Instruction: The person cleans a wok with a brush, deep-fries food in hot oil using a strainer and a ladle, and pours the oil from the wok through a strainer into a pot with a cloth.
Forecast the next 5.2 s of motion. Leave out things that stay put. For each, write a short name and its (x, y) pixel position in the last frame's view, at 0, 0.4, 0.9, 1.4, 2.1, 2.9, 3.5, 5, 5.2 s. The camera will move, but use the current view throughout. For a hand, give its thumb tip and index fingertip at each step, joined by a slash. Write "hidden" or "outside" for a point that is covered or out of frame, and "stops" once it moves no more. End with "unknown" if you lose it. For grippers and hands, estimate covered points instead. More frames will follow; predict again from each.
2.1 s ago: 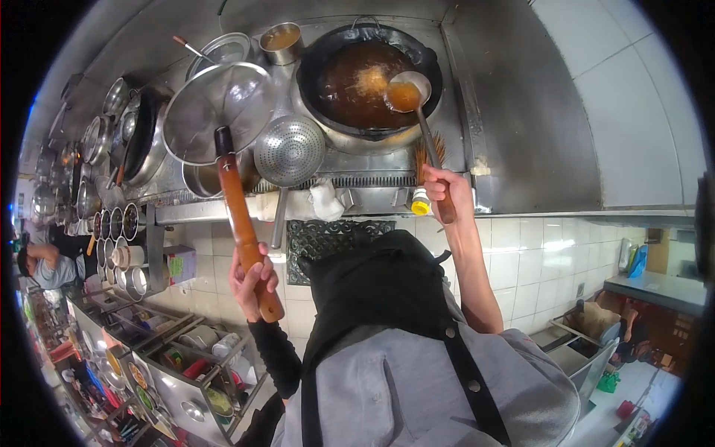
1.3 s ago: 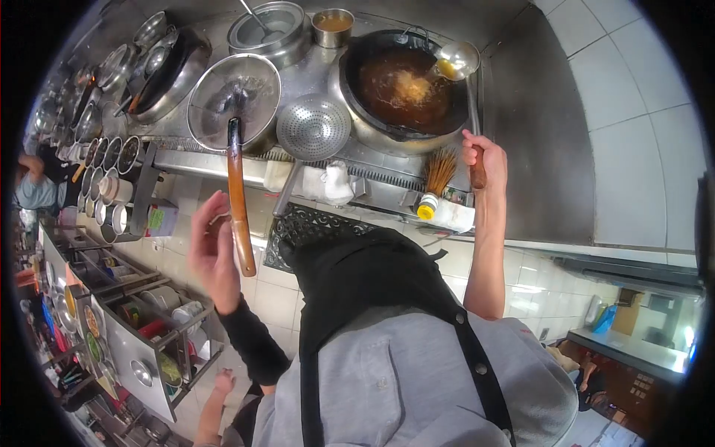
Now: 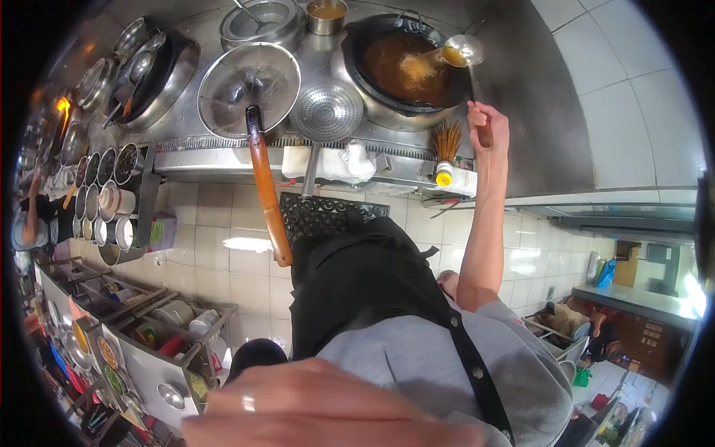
long steel ladle: (473, 80) (481, 81) (510, 112) (521, 108) (504, 78) (523, 101) (502, 71) (511, 80) (504, 70)
left hand: outside outside/(580, 424) (581, 361)/(600, 321) (607, 315)/(617, 286) (612, 284)/(620, 270) (616, 271)/(626, 245) (639, 249)/(644, 225) (584, 289)/(574, 263) (595, 372)/(600, 312)
right hand: (479, 103)/(472, 102) (472, 96)/(468, 97) (453, 124)/(453, 130) (462, 125)/(461, 127) (480, 89)/(471, 88) (468, 123)/(466, 126) (475, 91)/(469, 89) (481, 102)/(472, 101) (480, 89)/(472, 88)

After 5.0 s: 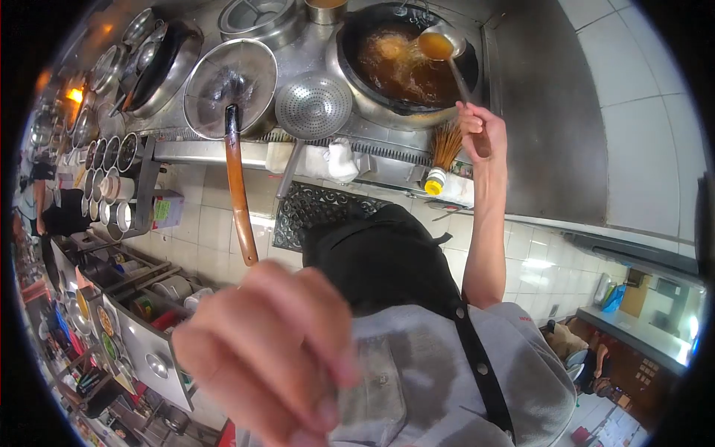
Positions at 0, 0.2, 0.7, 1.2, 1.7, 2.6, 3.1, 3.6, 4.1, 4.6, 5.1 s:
long steel ladle: (458, 78) (460, 63) (459, 63) (490, 160) (459, 184) stops
left hand: outside outside outside (258, 351)/(284, 358) (146, 345)/(133, 340) (118, 397)/(112, 393) (79, 366)/(75, 362) unknown
right hand: (470, 105)/(460, 103) (469, 89)/(460, 88) (460, 106)/(459, 111) (467, 214)/(470, 208) (426, 202)/(435, 181) (160, 291)/(158, 289) (137, 301)/(138, 299) (167, 257)/(169, 255) (154, 269)/(158, 269) (186, 271)/(191, 269) (241, 253)/(245, 249)

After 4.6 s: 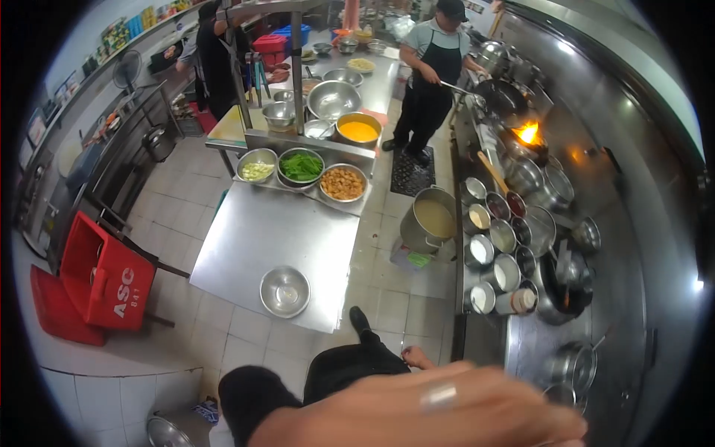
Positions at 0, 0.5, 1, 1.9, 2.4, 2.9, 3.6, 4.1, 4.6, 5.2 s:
mesh strainer with wooden handle: (537, 416) (537, 416) (537, 416) (536, 417) (551, 443) outside outside outside outside (547, 433)
golden fried food piece: outside outside outside outside outside outside outside outside outside (553, 409)
right hand: (403, 354)/(402, 356) (419, 413)/(420, 413) outside/(435, 444) outside outside outside outside outside outside outside

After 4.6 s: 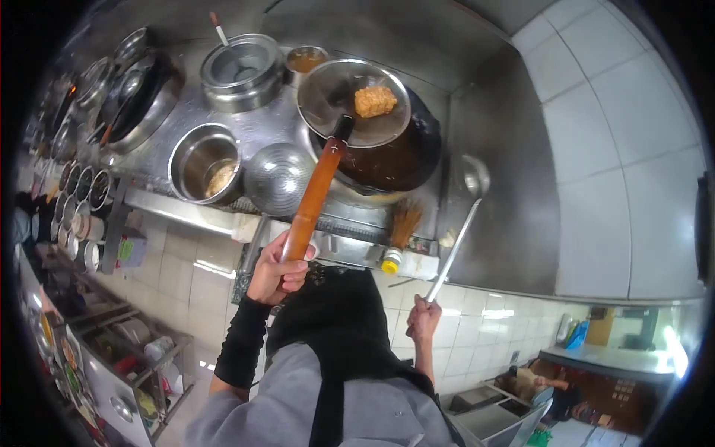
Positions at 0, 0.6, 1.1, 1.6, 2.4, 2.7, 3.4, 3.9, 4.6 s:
mesh strainer with wooden handle: (345, 123) (192, 192) (196, 188) (193, 198) (188, 201) (185, 206) (189, 189) (190, 180) (190, 180)
long steel ladle: (466, 226) (349, 144) (262, 150) (228, 154) (226, 149) (231, 173) (230, 180) (189, 160) (60, 304)
golden fried food piece: (375, 102) (213, 143) (206, 144) (195, 156) (187, 159) (175, 174) (190, 155) (144, 138) (45, 329)
left hand: (307, 268)/(307, 234) (232, 325)/(222, 293) (239, 295)/(248, 292) (263, 306)/(253, 291) (257, 318)/(243, 296) (245, 322)/(232, 303) (221, 315)/(215, 298) (119, 345)/(107, 331) unknown
right hand: (417, 296)/(418, 304) (327, 269)/(336, 274) (297, 265)/(293, 237) (271, 219)/(270, 199) (264, 213)/(262, 190) (268, 237)/(266, 216) (256, 223)/(245, 222) (199, 232)/(194, 222) (68, 350)/(69, 352)

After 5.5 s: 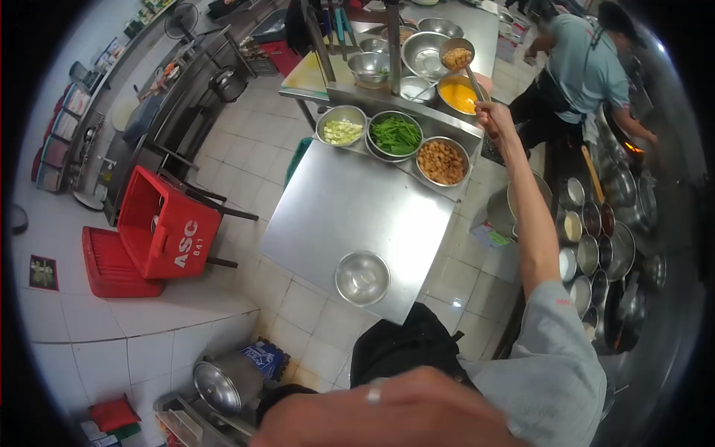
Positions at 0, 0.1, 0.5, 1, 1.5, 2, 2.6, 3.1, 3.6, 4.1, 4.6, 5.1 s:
long steel ladle: (471, 78) (466, 76) (486, 72) (557, 238) (573, 438) outside outside outside outside stops
golden fried food piece: (456, 58) (450, 58) (438, 71) (438, 71) (438, 71) hidden hidden hidden hidden hidden hidden hidden
left hand: outside outside (333, 368)/(393, 381) unknown
right hand: (476, 102)/(478, 105) (467, 94)/(468, 96) (479, 103)/(479, 108) (537, 290)/(538, 297) outside outside outside outside outside outside unknown

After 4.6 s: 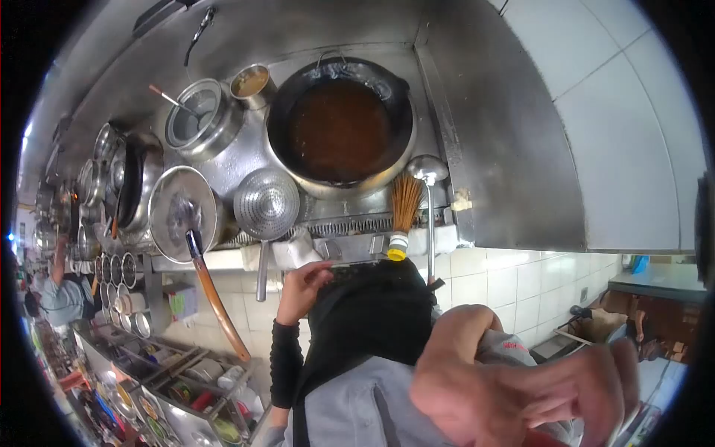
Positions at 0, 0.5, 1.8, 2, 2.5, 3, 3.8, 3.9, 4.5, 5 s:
left hand: (327, 273)/(333, 266) (315, 280)/(314, 275) outside unknown
right hand: outside (534, 434)/(549, 427) (355, 243)/(351, 239) (357, 251)/(355, 248) (355, 262)/(356, 259) (324, 274)/(311, 268) (308, 293)/(290, 280) (311, 289)/(297, 279) (312, 308)/(311, 301) (290, 341)/(283, 340)

